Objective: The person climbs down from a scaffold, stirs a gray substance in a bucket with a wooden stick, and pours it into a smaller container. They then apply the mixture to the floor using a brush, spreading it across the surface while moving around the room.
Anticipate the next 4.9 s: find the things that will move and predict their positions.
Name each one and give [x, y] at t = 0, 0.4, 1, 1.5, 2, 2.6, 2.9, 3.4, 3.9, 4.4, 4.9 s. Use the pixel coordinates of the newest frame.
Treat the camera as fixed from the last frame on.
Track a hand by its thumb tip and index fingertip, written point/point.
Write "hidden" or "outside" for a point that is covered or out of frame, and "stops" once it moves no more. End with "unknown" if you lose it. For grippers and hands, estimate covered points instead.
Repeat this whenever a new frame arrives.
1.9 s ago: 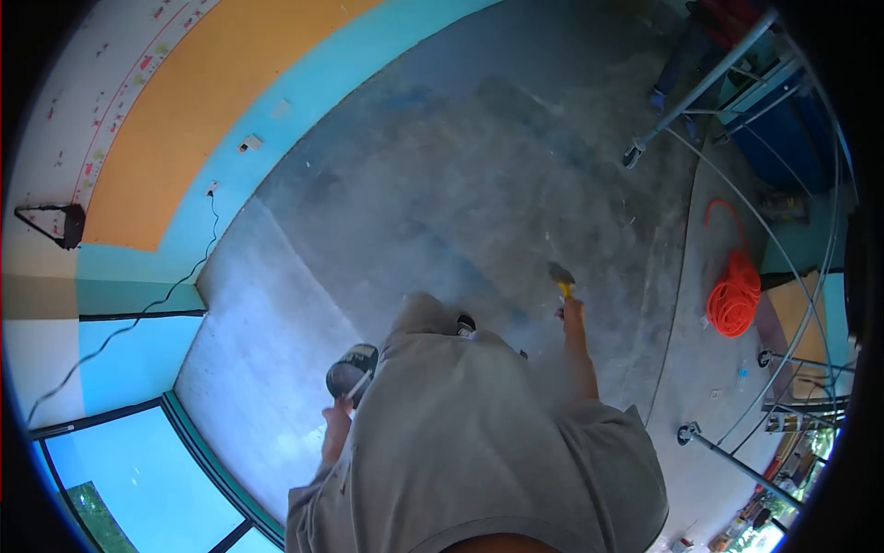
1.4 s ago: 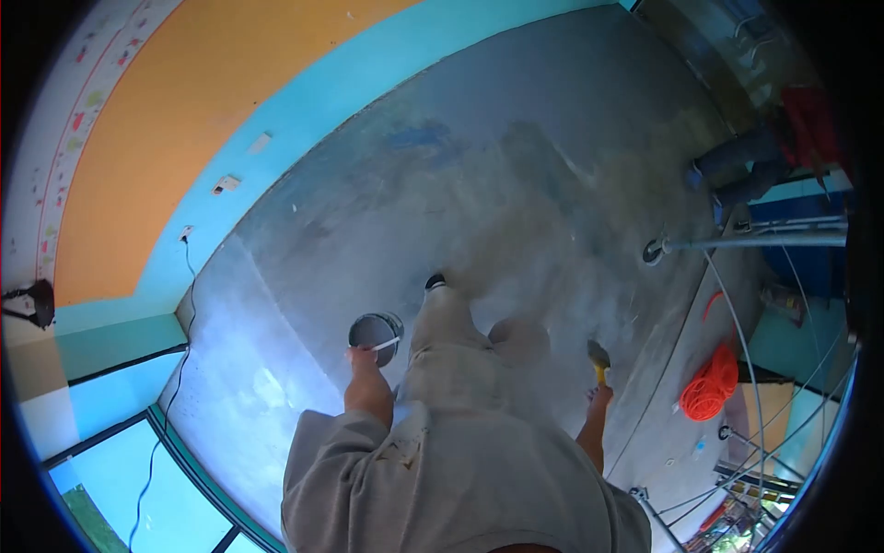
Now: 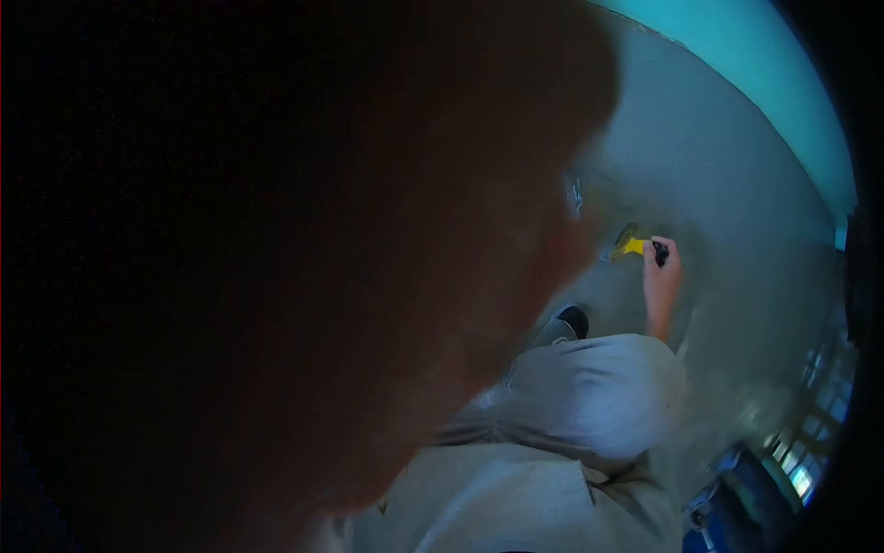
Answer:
yellow-handled paintbrush: [633, 245] [640, 248] [649, 250] [630, 205] [734, 279] [742, 323] [689, 284] [694, 304] [716, 307] [638, 208] [596, 180]
left hand: [447, 185]/[499, 97] [582, 536]/[657, 484] outside [436, 19]/[426, 19] [409, 26]/[401, 24] [409, 28]/[402, 26] [386, 32]/[376, 29] [384, 33]/[372, 31] [402, 29]/[393, 24] [433, 18]/[425, 15] [459, 22]/[450, 22]
right hand: [649, 247]/[654, 245] [650, 246]/[654, 249] [655, 248]/[658, 250] [642, 203]/[651, 199] [745, 309]/[738, 298] [750, 356]/[739, 339] [704, 279]/[705, 295] [710, 300]/[708, 314] [725, 331]/[717, 320] [664, 210]/[670, 200] [627, 168]/[623, 172]

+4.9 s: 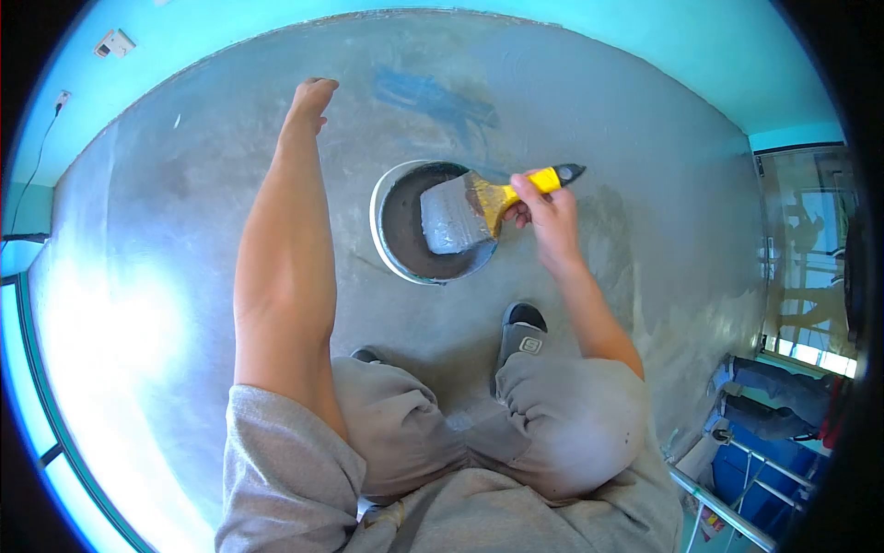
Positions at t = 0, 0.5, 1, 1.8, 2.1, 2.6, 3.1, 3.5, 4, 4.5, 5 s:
small green paint bucket: [437, 221] [437, 221] [437, 221] [437, 221] [437, 221] [441, 191] [431, 186] [447, 154] [462, 130] stops
yellow-handled paintbrush: [493, 199] [638, 209] [636, 206] [663, 231] [661, 301] [650, 226] [650, 309] [602, 132] [511, 97] stops
left hand: [335, 81]/[327, 82] [347, 93]/[328, 131] [415, 162]/[416, 171] [446, 134]/[449, 143] [408, 142]/[407, 149] [368, 212]/[372, 184] [378, 236]/[375, 199] [408, 202]/[403, 166] [364, 216]/[342, 197] [310, 230]/[325, 208] [300, 230]/[283, 218]
right hand: [519, 179]/[517, 183] [665, 219]/[656, 216] [646, 215]/[646, 214] [665, 241]/[668, 239] [663, 306]/[664, 303] [655, 239]/[656, 237] [656, 312]/[657, 311] [629, 144]/[628, 135] [525, 88]/[531, 85] stops

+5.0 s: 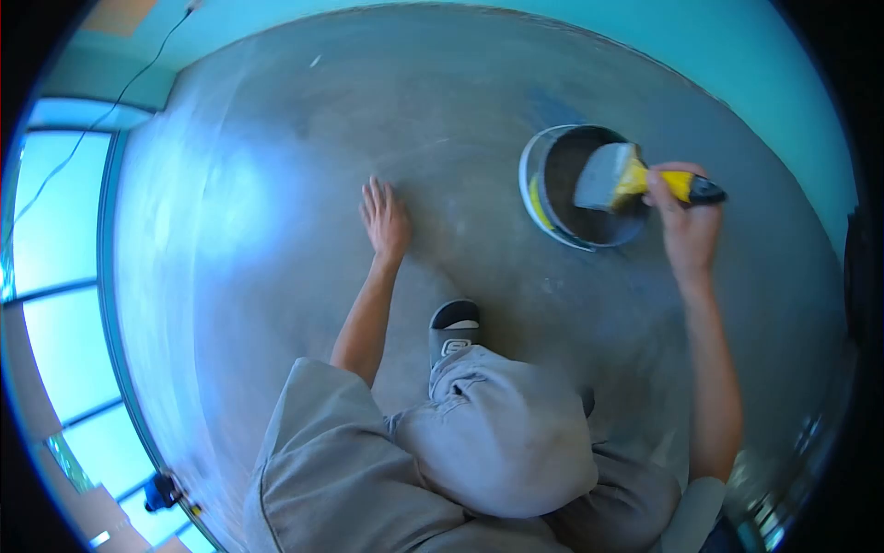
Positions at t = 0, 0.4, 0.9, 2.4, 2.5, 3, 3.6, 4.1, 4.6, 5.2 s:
yellow-handled paintbrush: [639, 180] [637, 180] [680, 210] [677, 389] [658, 435] [717, 254] [690, 209] [652, 367] [661, 361] [677, 392]
left hand: [401, 203]/[390, 186] [415, 256]/[409, 235] [415, 260]/[410, 240] [390, 228]/[364, 222] [391, 227]/[364, 221] [390, 211]/[361, 217] stops
right hand: [654, 175]/[659, 172] [634, 180]/[651, 178] [687, 206]/[693, 208] [682, 398]/[682, 400] [663, 437]/[664, 440] [732, 284]/[741, 279] [718, 215]/[717, 220] [648, 381]/[658, 383] [675, 351]/[681, 358] [682, 398]/[685, 400]

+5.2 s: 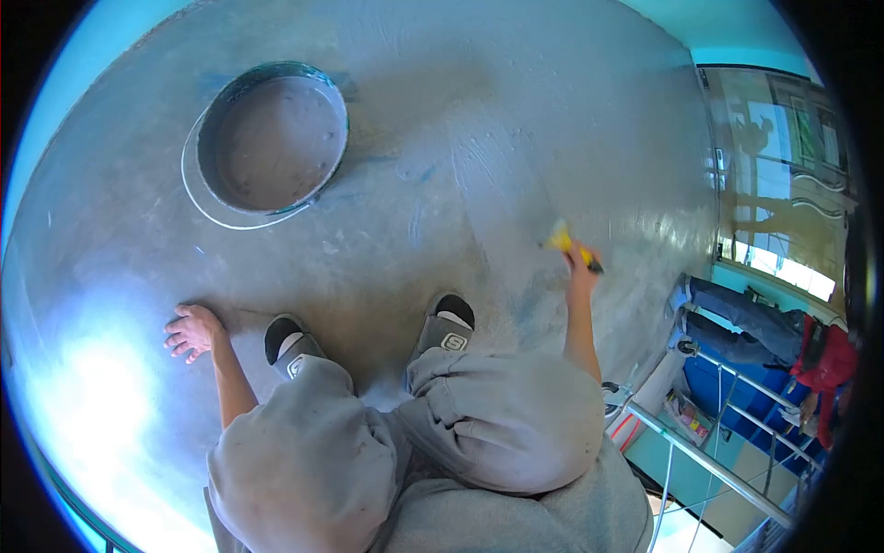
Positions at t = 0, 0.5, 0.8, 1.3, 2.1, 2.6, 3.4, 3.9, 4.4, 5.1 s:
yellow-handled paintbrush: [565, 243] [546, 147] [537, 87] [599, 299] [552, 155] [526, 81] [593, 110] [598, 284] [577, 117] [593, 316]
right hand: [574, 246]/[579, 245] [553, 127]/[569, 129] [552, 89]/[559, 92] [611, 288]/[614, 289] [566, 158]/[570, 160] [589, 92]/[589, 88] [623, 127]/[614, 124] [611, 288]/[610, 288] [576, 127]/[579, 125] [606, 313]/[606, 314]

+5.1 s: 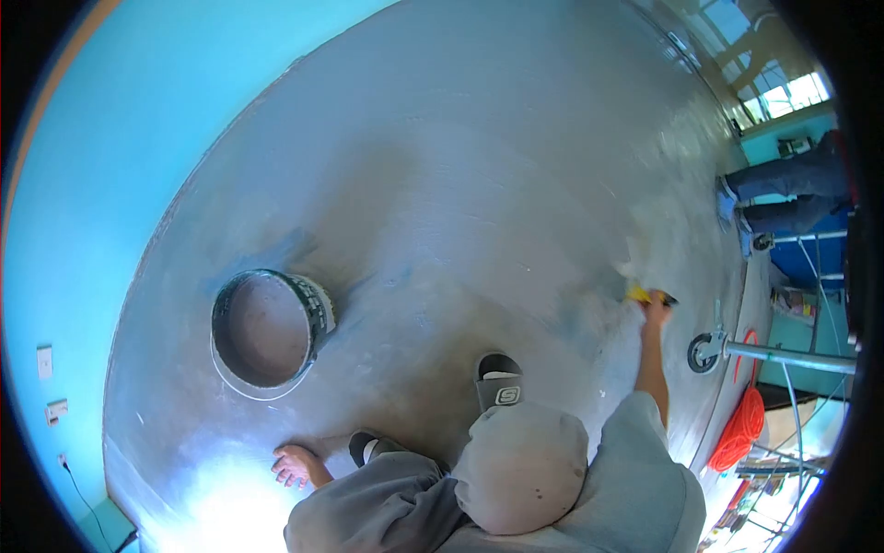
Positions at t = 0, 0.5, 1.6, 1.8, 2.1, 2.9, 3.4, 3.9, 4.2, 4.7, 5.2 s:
small green paint bucket: [269, 326] [269, 326] [269, 326] [269, 326] [269, 326] [269, 326] [278, 320] [244, 330] [176, 365] [150, 417] [158, 408]
yellow-handled paintbrush: [639, 294] [461, 124] [577, 299] [421, 228] [382, 214] [468, 290] [457, 310] [461, 307] [451, 314] [292, 315] [151, 314]
left hand: [277, 452]/[273, 471] [274, 453]/[272, 472] [274, 454]/[272, 472] [273, 452]/[271, 471] [272, 452]/[272, 470] [231, 417]/[236, 393] [237, 395]/[244, 388] [164, 347]/[174, 340] [109, 376]/[117, 372] [105, 428]/[110, 425] [163, 467]/[169, 459]
right hand: [650, 285]/[651, 284] [468, 135]/[468, 127] [578, 286]/[589, 282] [415, 232]/[427, 221] [381, 210]/[393, 205] [506, 284]/[513, 276] [492, 302]/[501, 294] [497, 301]/[507, 297] [491, 310]/[502, 303] [303, 338]/[324, 312] [140, 302]/[145, 286]

